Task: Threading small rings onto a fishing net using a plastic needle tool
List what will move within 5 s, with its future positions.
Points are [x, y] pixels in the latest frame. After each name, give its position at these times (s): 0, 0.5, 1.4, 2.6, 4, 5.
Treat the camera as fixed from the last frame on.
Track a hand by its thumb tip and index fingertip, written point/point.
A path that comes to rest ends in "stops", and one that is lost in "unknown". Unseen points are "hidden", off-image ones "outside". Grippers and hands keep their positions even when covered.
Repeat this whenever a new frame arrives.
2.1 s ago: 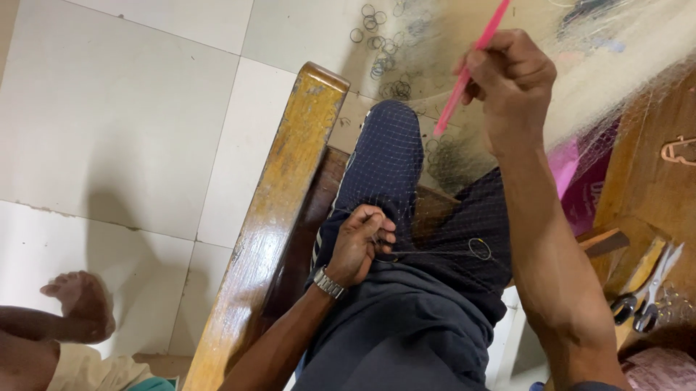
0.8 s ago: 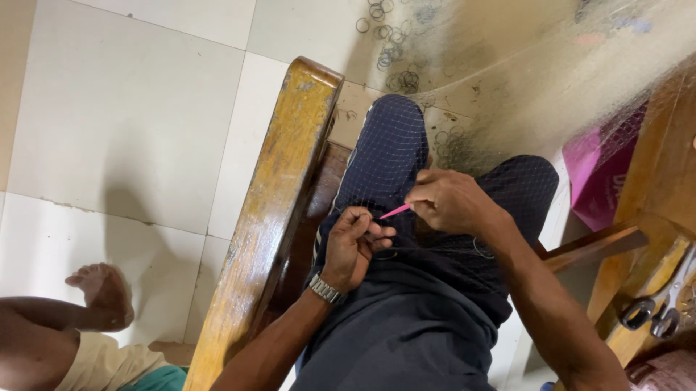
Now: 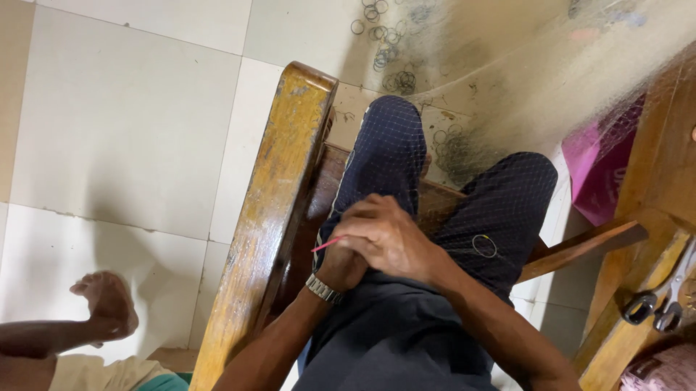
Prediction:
pink plastic netting needle: [350, 234] [358, 96] [326, 92] [394, 220] [241, 214] [340, 111]
right hand: [336, 236]/[323, 234] [355, 93]/[350, 96] [320, 98]/[315, 99] [402, 228]/[394, 208] [222, 209]/[205, 200] [334, 127]/[322, 123]

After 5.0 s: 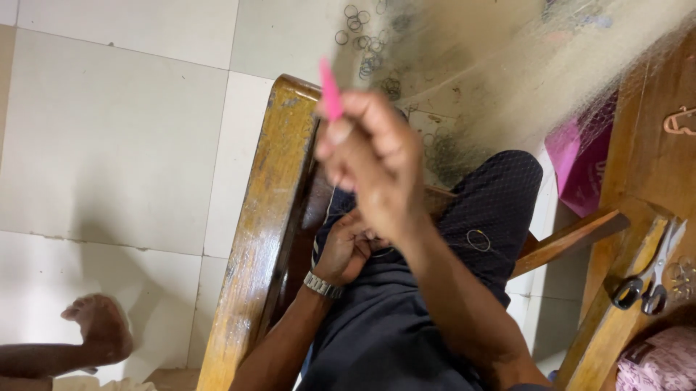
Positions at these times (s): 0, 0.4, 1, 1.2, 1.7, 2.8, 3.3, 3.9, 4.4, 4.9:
pink plastic netting needle: [337, 117] [244, 344] [264, 334] [350, 282] [431, 195] [396, 218] [405, 213] [403, 216] [396, 217] [388, 227]
left hand: [373, 217]/[376, 211] [371, 211]/[372, 213] [376, 221]/[377, 213] [375, 217]/[377, 211] [375, 215]/[377, 210] [383, 221]/[382, 212] [379, 218]/[383, 218] [381, 219]/[386, 218] stops
right hand: [332, 132]/[320, 130] [247, 334]/[230, 342] [264, 338]/[243, 338] [354, 286]/[330, 276] [418, 197]/[408, 202] [377, 230]/[367, 216] [397, 215]/[382, 203] [395, 219]/[383, 211] [404, 213]/[396, 214] [393, 227]/[386, 225]

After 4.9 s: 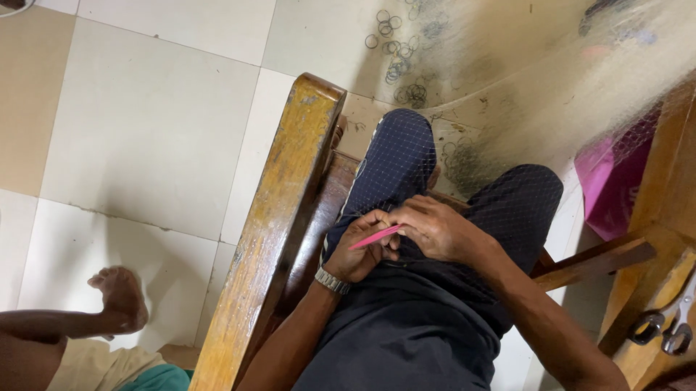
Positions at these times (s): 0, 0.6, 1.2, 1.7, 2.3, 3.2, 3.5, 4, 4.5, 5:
pink plastic netting needle: [391, 230] [335, 320] [386, 96] [428, 193] [434, 198] [438, 227] [419, 232] [398, 232] [349, 244] [275, 259]
translucent fishing net with attached rings: [533, 102] [538, 104] [531, 100] [528, 97] [514, 89] [519, 97] [517, 94] [516, 95] [521, 94] [523, 102]
left hand: [387, 226]/[392, 227] [387, 221]/[390, 224] [384, 224]/[388, 219] [380, 220]/[382, 216] [366, 218]/[363, 216] [373, 224]/[373, 230] [373, 229]/[371, 231] [370, 239]/[371, 232] [371, 233]/[367, 231] [377, 247]/[373, 237]
right hand: [397, 230]/[390, 228] [332, 323]/[329, 319] [384, 104]/[381, 97] [432, 188]/[433, 187] [433, 196]/[428, 197] [434, 223]/[439, 227] [415, 230]/[426, 237] [393, 234]/[384, 217] [338, 248]/[348, 254] [265, 257]/[260, 262]

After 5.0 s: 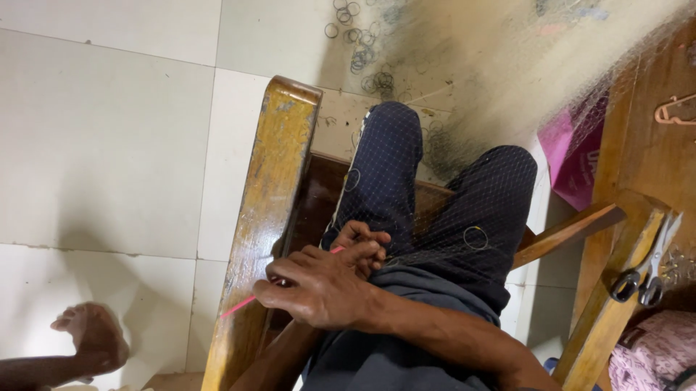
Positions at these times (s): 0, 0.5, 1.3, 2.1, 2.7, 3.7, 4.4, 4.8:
pink plastic netting needle: [277, 283] [250, 305] [241, 308] [238, 310] [401, 221] [401, 245] [388, 237] [382, 231]
right hand: [266, 283]/[262, 289] [238, 299]/[235, 314] [235, 299]/[227, 313] [224, 309]/[228, 321] [403, 221]/[394, 220] [409, 250]/[399, 239] [392, 240]/[385, 231] [380, 233]/[379, 228]

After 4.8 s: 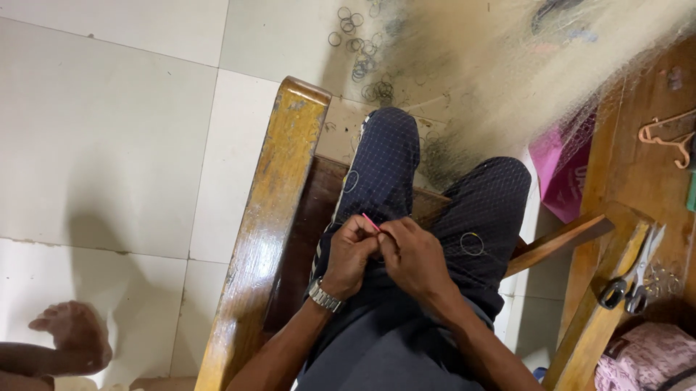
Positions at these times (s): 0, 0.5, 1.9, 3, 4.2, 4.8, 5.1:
pink plastic netting needle: [384, 234] [379, 196] [280, 310] [329, 292] [410, 233] [334, 286] [297, 332]
left hand: [381, 241]/[372, 233] [382, 240]/[372, 232] [370, 243]/[362, 238] [371, 241]/[373, 230] [374, 242]/[375, 227] [367, 238]/[374, 227] [373, 243]/[371, 226]
right hand: [382, 235]/[381, 231] [377, 182]/[374, 182] [288, 303]/[266, 307] [326, 294]/[325, 295] [401, 229]/[399, 228] [331, 286]/[325, 284] [291, 320]/[283, 334]

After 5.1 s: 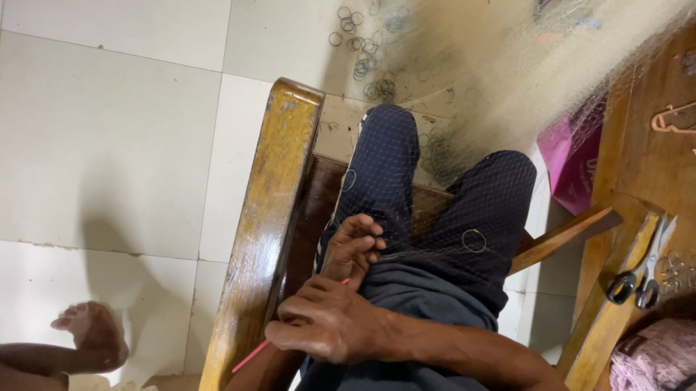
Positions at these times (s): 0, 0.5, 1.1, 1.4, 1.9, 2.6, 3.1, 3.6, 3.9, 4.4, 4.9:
pink plastic netting needle: [289, 327] [277, 312] [276, 311] [335, 255] [400, 252] [390, 241] [384, 234] [399, 242] [378, 232] [401, 244] [403, 238]
left hand: [372, 240]/[369, 223] [375, 241]/[367, 222] [369, 237]/[365, 226] [358, 232]/[360, 225] [368, 233]/[363, 221] [375, 236]/[368, 222] stops
right hand: [282, 315]/[275, 329] [273, 307]/[263, 319] [275, 303]/[260, 317] [321, 257]/[321, 256] [407, 259]/[395, 244] [393, 243]/[383, 233] [385, 236]/[379, 225] [397, 243]/[395, 239] [383, 238]/[377, 230] [399, 246]/[399, 237] [400, 237]/[400, 235]

